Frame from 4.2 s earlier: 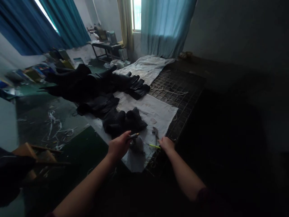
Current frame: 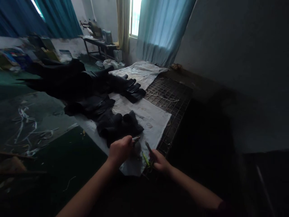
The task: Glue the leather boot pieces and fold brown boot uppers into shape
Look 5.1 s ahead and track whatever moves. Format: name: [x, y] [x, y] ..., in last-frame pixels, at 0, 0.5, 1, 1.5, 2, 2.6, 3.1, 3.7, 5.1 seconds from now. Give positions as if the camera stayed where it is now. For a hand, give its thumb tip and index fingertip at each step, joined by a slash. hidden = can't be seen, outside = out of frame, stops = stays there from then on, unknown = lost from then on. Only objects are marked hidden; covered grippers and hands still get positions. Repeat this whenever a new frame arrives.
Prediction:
metal pliers: [150, 151] [156, 137] [156, 134] stops
spray gun nozzle cap: hidden hidden [146, 145] [139, 139] stops
right hand: [152, 163]/[149, 157] [153, 142]/[154, 140] [145, 143]/[143, 141] [139, 143]/[138, 137] [137, 144]/[138, 139] [136, 142]/[135, 137] [137, 145]/[136, 138] [135, 137]/[135, 139] [135, 142]/[135, 135]

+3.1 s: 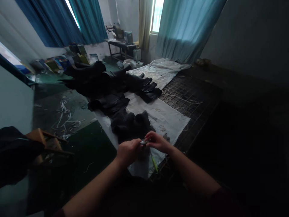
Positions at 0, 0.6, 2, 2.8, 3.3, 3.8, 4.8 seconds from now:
right hand: [145, 146]/[146, 139] [144, 138]/[145, 140] [144, 144]/[144, 135] [146, 139]/[146, 136] [146, 138]/[144, 139] [144, 135]/[145, 141] [150, 142]/[146, 140]

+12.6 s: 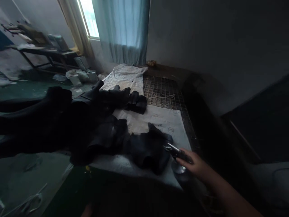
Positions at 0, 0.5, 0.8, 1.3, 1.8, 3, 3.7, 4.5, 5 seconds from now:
metal spray gun with cup: [179, 163] [176, 143] [188, 152] [209, 173] [199, 166] [195, 156] [199, 174] [196, 172] [194, 170]
black leather boot piece: [149, 148] [149, 148] [151, 147] [154, 137] [158, 130] [109, 132] [105, 133] stops
right hand: [176, 158]/[173, 153] [172, 135]/[169, 132] [182, 144]/[179, 141] [210, 170]/[207, 165] [206, 166]/[199, 157] [196, 151]/[193, 146] [200, 173]/[194, 161] [194, 170]/[187, 160] [195, 168]/[188, 157]

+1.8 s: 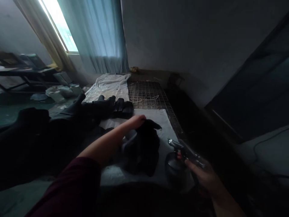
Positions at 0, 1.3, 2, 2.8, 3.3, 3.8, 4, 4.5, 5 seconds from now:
metal spray gun with cup: [180, 160] [177, 152] [183, 168] [180, 166] [178, 165] [154, 145] [158, 143] [166, 169] [150, 176]
black leather boot piece: [144, 134] [96, 146] [92, 148] stops
left hand: [143, 122]/[146, 122] [101, 152]/[102, 147] [140, 157]/[142, 159] [131, 161]/[132, 159] [111, 160]/[111, 158] [99, 172]/[101, 169] [100, 173]/[101, 169] [96, 173]/[98, 170] [93, 175]/[95, 170]
right hand: [184, 159]/[180, 152] [177, 147]/[176, 142] [182, 166]/[178, 156] [177, 165]/[172, 157] [178, 163]/[172, 154] [149, 139]/[150, 141] [152, 135]/[153, 136] [165, 170]/[159, 162] [149, 180]/[139, 168]

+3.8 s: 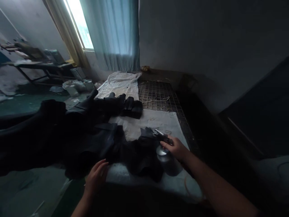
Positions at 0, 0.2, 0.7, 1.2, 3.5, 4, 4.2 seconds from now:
metal spray gun with cup: [165, 149] [170, 148] [177, 177] [161, 181] [180, 163] [179, 159] [182, 171]
left hand: [108, 167]/[109, 164] [108, 168]/[109, 165] [105, 168]/[106, 165] [102, 169]/[104, 165] [83, 156]/[88, 156] unknown
right hand: [161, 142]/[161, 143] [164, 138]/[164, 139] [177, 178]/[170, 167] [159, 185]/[149, 171] [176, 154]/[174, 153] [174, 151]/[171, 149] [178, 168]/[173, 163]

